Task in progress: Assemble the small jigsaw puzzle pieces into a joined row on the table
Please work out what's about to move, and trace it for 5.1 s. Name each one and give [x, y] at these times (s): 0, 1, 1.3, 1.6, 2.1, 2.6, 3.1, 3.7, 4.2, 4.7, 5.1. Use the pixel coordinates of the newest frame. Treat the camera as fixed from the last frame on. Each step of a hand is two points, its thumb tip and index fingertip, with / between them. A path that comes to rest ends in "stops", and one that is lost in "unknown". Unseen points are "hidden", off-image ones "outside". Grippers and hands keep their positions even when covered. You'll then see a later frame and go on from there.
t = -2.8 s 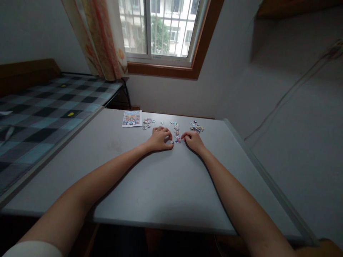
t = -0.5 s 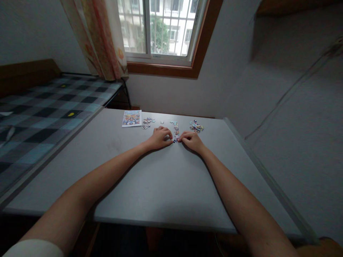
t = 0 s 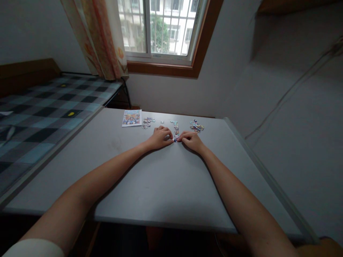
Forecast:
left hand: [173, 141]/[171, 140] [171, 143]/[175, 145] [170, 144]/[175, 145] [170, 141]/[175, 141] [163, 132]/[167, 133] [166, 136]/[171, 137] [169, 137]/[171, 138] [171, 141]/[175, 142] stops

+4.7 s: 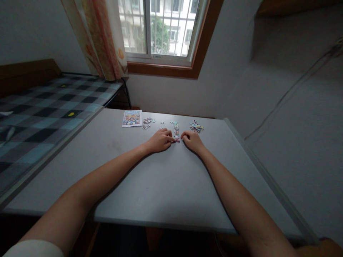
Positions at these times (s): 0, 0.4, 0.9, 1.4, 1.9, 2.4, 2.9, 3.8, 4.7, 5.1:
left hand: [171, 142]/[177, 142] [170, 142]/[177, 142] [169, 140]/[173, 140] [170, 143]/[179, 142] [170, 143]/[179, 141] [170, 144]/[177, 142] [171, 143]/[177, 141] [173, 143]/[179, 142] [166, 132]/[171, 129] [146, 125]/[149, 121]

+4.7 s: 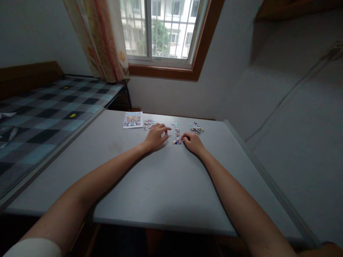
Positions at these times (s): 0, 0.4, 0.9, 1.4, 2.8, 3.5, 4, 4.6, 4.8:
dark multicolored jigsaw piece: [145, 129] [144, 129] [143, 128] [145, 129] [157, 136] stops
left hand: [166, 133]/[171, 131] [147, 127]/[150, 123] [145, 131]/[145, 129] [146, 130]/[143, 130] [154, 138]/[154, 138] stops

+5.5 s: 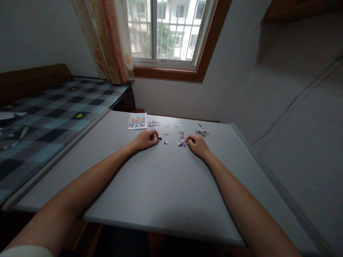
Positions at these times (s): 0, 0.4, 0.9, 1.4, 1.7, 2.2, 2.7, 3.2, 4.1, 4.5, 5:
dark multicolored jigsaw piece: [160, 138] [159, 139] [160, 139] [160, 141] [160, 141] [160, 141] [160, 140] [178, 140] [175, 144] stops
left hand: [158, 141]/[157, 139] [155, 140]/[161, 138] [157, 139]/[159, 138] [158, 140]/[158, 140] [158, 142]/[159, 140] [158, 142]/[158, 140] [159, 140]/[158, 140] [175, 140]/[176, 141] [173, 144]/[173, 144] [174, 144]/[175, 144] [174, 148]/[178, 148]

